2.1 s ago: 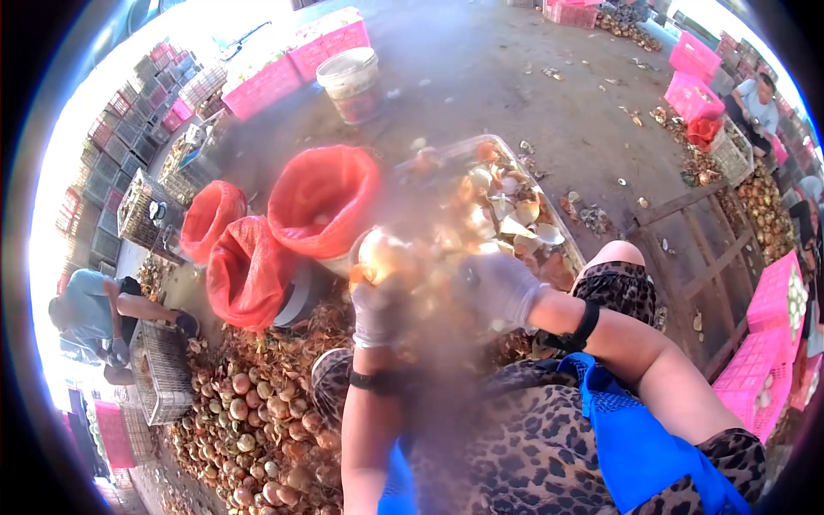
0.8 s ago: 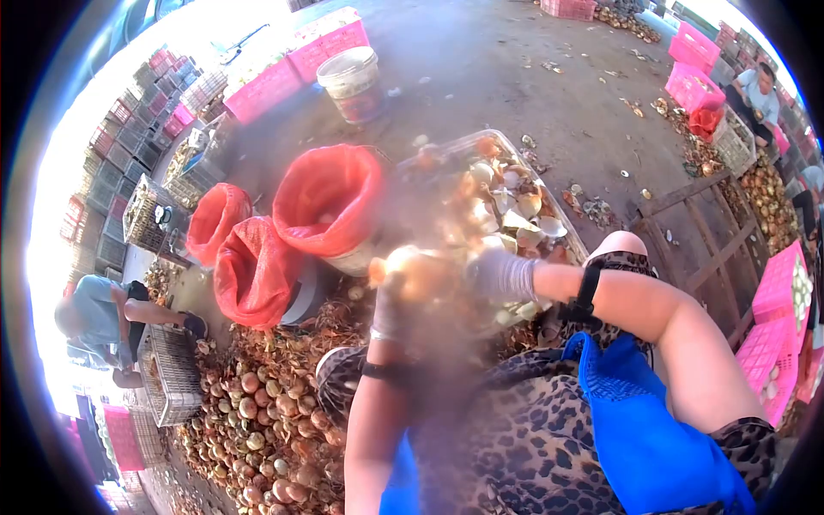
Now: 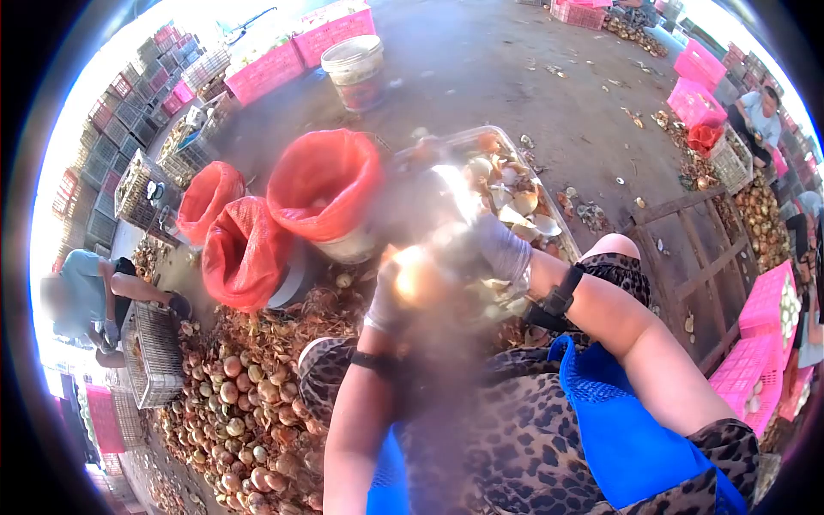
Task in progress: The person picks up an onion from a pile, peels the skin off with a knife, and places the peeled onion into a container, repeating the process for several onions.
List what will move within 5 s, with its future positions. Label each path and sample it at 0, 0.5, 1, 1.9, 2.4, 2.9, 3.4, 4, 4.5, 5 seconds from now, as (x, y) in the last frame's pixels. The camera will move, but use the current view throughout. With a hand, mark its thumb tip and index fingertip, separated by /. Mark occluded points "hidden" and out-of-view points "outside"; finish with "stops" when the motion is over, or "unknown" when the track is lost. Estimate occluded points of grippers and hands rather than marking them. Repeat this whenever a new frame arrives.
yellow onion: (417, 274) (427, 254) (437, 237) (434, 255) (417, 231) (406, 233) (412, 217) (438, 239) (415, 234) (432, 250)
small paring knife: (447, 206) hidden hidden hidden (479, 255) (484, 233) (487, 216) (472, 185) (467, 204) (462, 223)
left hand: (393, 254)/(442, 243) (418, 263)/(425, 233) (394, 220)/(436, 216) (442, 254)/(440, 236) (397, 230)/(430, 220) (397, 235)/(410, 223) (401, 226)/(416, 210) (417, 234)/(437, 225) (400, 232)/(424, 216) (416, 237)/(442, 231)
right hand: (452, 250)/(449, 252) (491, 222)/(492, 207) (466, 260)/(460, 235) (477, 261)/(468, 235) (478, 265)/(474, 237) (457, 273)/(453, 258) (476, 251)/(472, 250) (459, 236)/(454, 228) (486, 240)/(485, 223) (467, 242)/(465, 239)

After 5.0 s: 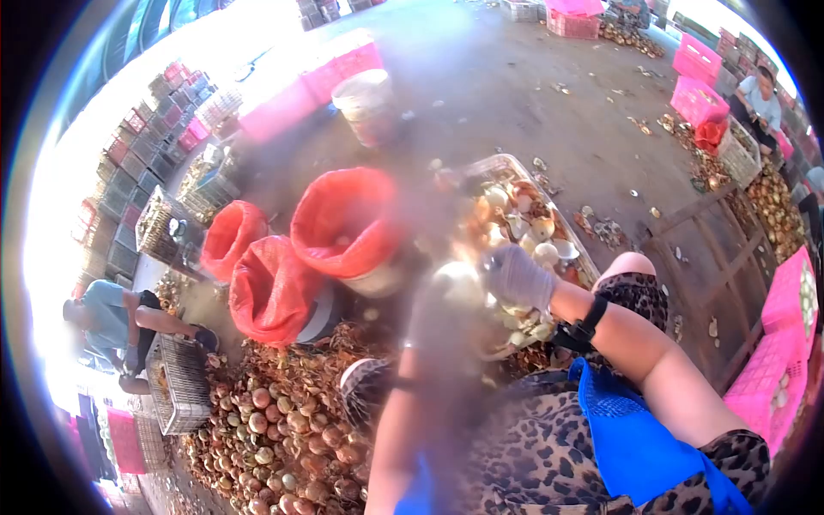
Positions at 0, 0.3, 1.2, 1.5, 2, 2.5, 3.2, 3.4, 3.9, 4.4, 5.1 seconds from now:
yellow onion: (455, 286) (448, 278) (353, 248) (310, 277) hidden hidden hidden hidden hidden hidden hidden
yellow onion: hidden hidden hidden hidden outside (315, 484) (427, 297) (425, 281) (420, 284) (429, 308) (482, 301)
small paring knife: (482, 257) (503, 248) (586, 209) (554, 225) hidden hidden hidden hidden hidden hidden (484, 266)
left hand: (439, 275)/(463, 267) (424, 277)/(446, 254) (326, 250)/(349, 236) (288, 312)/(297, 307) outside (296, 491)/(302, 476) (419, 299)/(431, 272) (424, 288)/(433, 260) (440, 293)/(428, 265) (409, 287)/(432, 278) (526, 256)/(536, 254)
right hand: (488, 275)/(485, 272) (496, 250)/(500, 240) (567, 229)/(572, 239) (541, 251)/(547, 258) (557, 189)/(565, 200) (526, 196)/(529, 194) (477, 308)/(471, 291) (489, 324)/(484, 311) (491, 329)/(490, 313) (501, 293)/(504, 288) (506, 299)/(503, 288)

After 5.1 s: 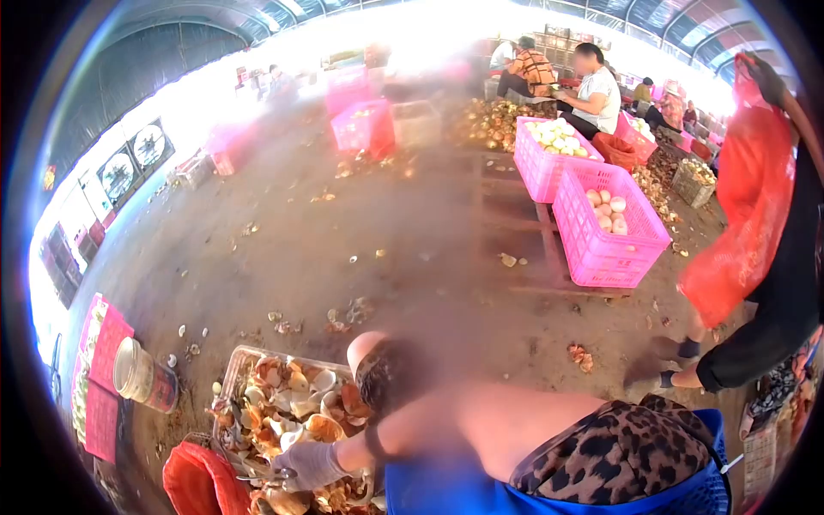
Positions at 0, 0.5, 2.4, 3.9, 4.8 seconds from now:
yellow onion: (286, 497) hidden hidden (261, 486) (257, 499)
left hand: (272, 449)/(283, 433) (277, 411)/(292, 397) (278, 481)/(284, 474) (279, 484)/(257, 477) (262, 509)/(256, 489)
right hand: (293, 484)/(287, 477) (314, 433)/(308, 428) (313, 417)/(307, 418) (293, 478)/(262, 456) (333, 439)/(317, 435)

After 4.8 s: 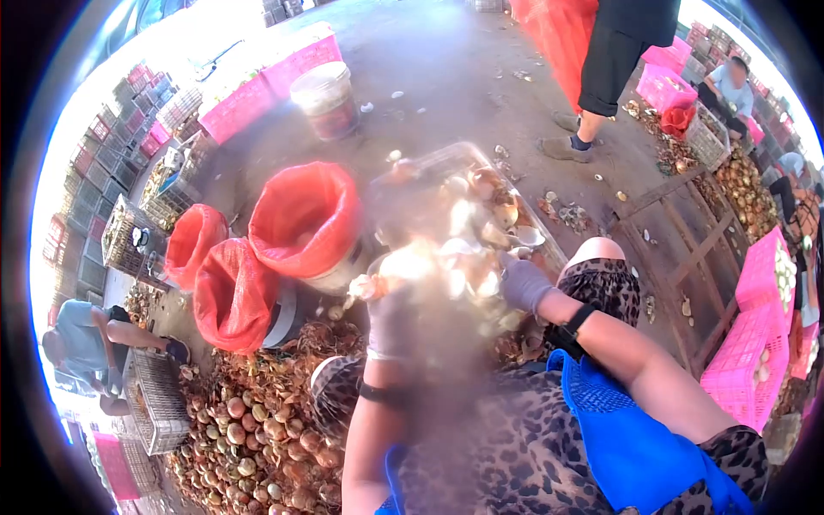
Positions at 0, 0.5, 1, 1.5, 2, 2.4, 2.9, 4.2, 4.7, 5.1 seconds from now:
yellow onion: (406, 270) (397, 264) (369, 267) (375, 270) (389, 258) (401, 256) (413, 273) (449, 272) (487, 299) (496, 244)
small paring knife: hidden (447, 253) (450, 292) (437, 276) (424, 258) (414, 244) (435, 248) hidden hidden hidden
left hand: (408, 285)/(408, 260) (396, 273)/(403, 254) (378, 265)/(379, 253) (379, 272)/(385, 256) (410, 264)/(399, 250) (380, 270)/(404, 251) (397, 273)/(417, 262) (452, 299)/(436, 262) (444, 281)/(440, 263) (481, 277)/(464, 245)
right hand: (492, 285)/(481, 268) (444, 275)/(440, 240) (454, 318)/(452, 271) (433, 305)/(422, 253) (445, 252)/(436, 263) (430, 267)/(423, 248) (450, 256)/(441, 241) (448, 272)/(458, 259) (503, 285)/(495, 281) (524, 249)/(512, 242)

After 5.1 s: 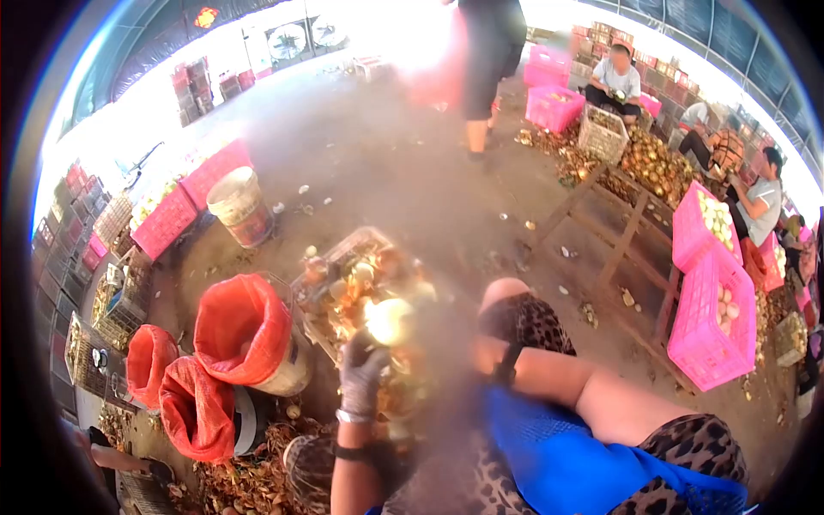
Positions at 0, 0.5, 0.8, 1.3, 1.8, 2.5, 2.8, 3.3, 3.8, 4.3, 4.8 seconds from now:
yellow onion: (390, 321) (327, 356) (322, 366) (324, 369) (322, 373) (326, 385) (317, 379) (306, 384) (299, 389) (316, 398) (322, 406)
small paring knife: hidden hidden hidden hidden hidden hidden (364, 369) (363, 387) (367, 383) (360, 386) (358, 389)
left hand: (387, 352)/(367, 328) (343, 367)/(331, 336) (330, 379)/(315, 339) (339, 374)/(323, 348) (352, 377)/(328, 354) (324, 399)/(337, 361) (323, 399)/(325, 353) (310, 400)/(303, 364) (314, 402)/(288, 368) (279, 394)/(318, 380) (289, 398)/(319, 387)
right hand: (410, 319)/(402, 315) (373, 340)/(371, 334) (365, 366)/(351, 338) (357, 379)/(349, 362) (366, 379)/(339, 348) (398, 332)/(395, 315) (366, 376)/(352, 366) (368, 399)/(351, 386) (371, 391)/(363, 382) (371, 398)/(371, 390) (375, 406)/(369, 399)

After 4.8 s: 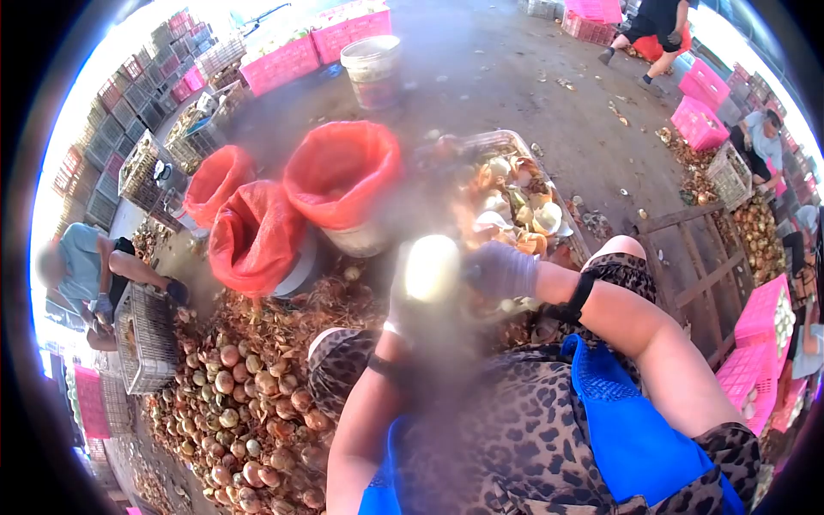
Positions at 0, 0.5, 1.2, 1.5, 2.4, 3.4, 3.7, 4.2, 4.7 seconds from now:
yellow onion: (431, 268) (442, 272) (436, 260) (425, 251) (436, 251) (436, 226) (464, 225) (376, 170) hidden
small paring knife: (466, 269) (480, 271) (474, 273) (460, 267) (469, 271) (509, 233) (490, 255) (513, 238) (503, 261)
left hand: (397, 245)/(440, 246) (409, 249)/(450, 247) (395, 240)/(438, 234) (389, 241)/(433, 228) (394, 234)/(441, 228) (409, 219)/(450, 213) (452, 218)/(467, 213) (357, 182)/(388, 167) (309, 428)/(311, 423)
right hand: (476, 293)/(471, 284) (516, 301)/(507, 301) (489, 295)/(489, 289) (479, 276)/(486, 266) (476, 274)/(484, 270) (512, 261)/(508, 263) (495, 276)/(489, 272) (524, 270)/(517, 272) (514, 291)/(512, 292)

